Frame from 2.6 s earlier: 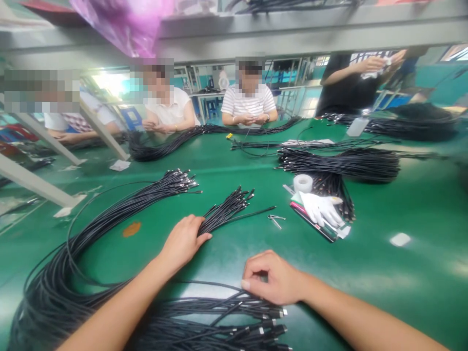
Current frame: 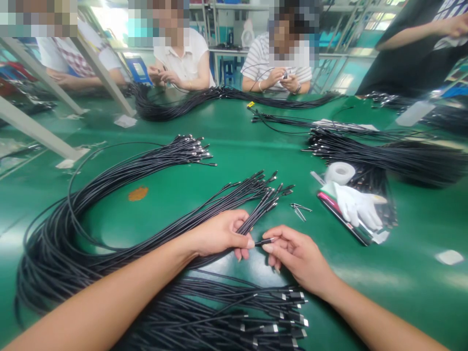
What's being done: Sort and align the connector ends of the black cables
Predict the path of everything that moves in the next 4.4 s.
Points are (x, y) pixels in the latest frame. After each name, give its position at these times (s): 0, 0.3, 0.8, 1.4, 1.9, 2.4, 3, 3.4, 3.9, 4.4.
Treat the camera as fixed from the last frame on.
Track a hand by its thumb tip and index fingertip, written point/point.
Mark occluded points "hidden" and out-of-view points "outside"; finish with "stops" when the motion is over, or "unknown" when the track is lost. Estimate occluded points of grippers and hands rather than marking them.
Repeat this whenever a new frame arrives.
bunch of black cables: (246, 226) (247, 226) (253, 219) (256, 228) (256, 229) (262, 228) stops
single black cable: (257, 244) (257, 244) (242, 266) stops
left hand: (263, 246)/(250, 235) (264, 246)/(252, 236) (264, 233)/(253, 231) (266, 251)/(253, 239) (268, 247)/(257, 239) (268, 239)/(259, 242) (269, 244)/(249, 238) (271, 244)/(258, 243) (268, 239)/(259, 240) (268, 244)/(259, 241)
right hand: (264, 246)/(262, 241) (264, 249)/(260, 240) (266, 244)/(268, 249) (272, 238)/(271, 231) (271, 238)/(272, 232) (279, 226)/(277, 228) (277, 236)/(276, 230) (276, 234)/(276, 228) (280, 228)/(281, 229) (277, 228)/(274, 231)

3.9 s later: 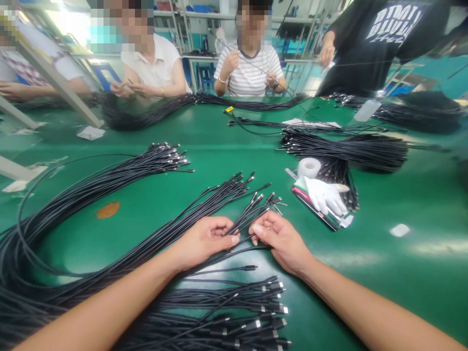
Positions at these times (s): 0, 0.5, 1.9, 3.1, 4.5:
left hand: (244, 240)/(237, 243) (245, 245)/(238, 243) (248, 241)/(247, 236) (245, 235)/(243, 231) (242, 228)/(236, 228)
right hand: (254, 228)/(257, 229) (252, 228)/(251, 231) (260, 216)/(255, 226) (259, 218)/(263, 229) (263, 217)/(257, 218)

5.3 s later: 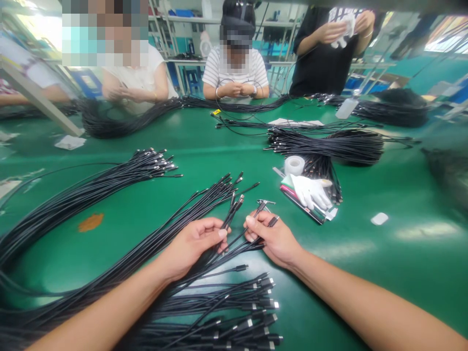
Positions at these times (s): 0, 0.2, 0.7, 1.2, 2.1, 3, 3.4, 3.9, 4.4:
bunch of black cables: (227, 242) (226, 242) (233, 246) stops
left hand: (230, 231)/(228, 239) (230, 231)/(229, 240) (234, 243)/(228, 248) (234, 252)/(225, 243) (235, 245)/(227, 242) (239, 247)/(231, 245) (238, 250)/(224, 245) (237, 245)/(228, 244) (234, 235)/(232, 245)
right hand: (247, 219)/(248, 228) (246, 220)/(249, 228) (241, 229)/(237, 225) (241, 232)/(241, 233) (241, 231)/(248, 236) (237, 235)/(238, 236) (237, 237)/(237, 237) (236, 240)/(239, 238) (240, 231)/(243, 238)

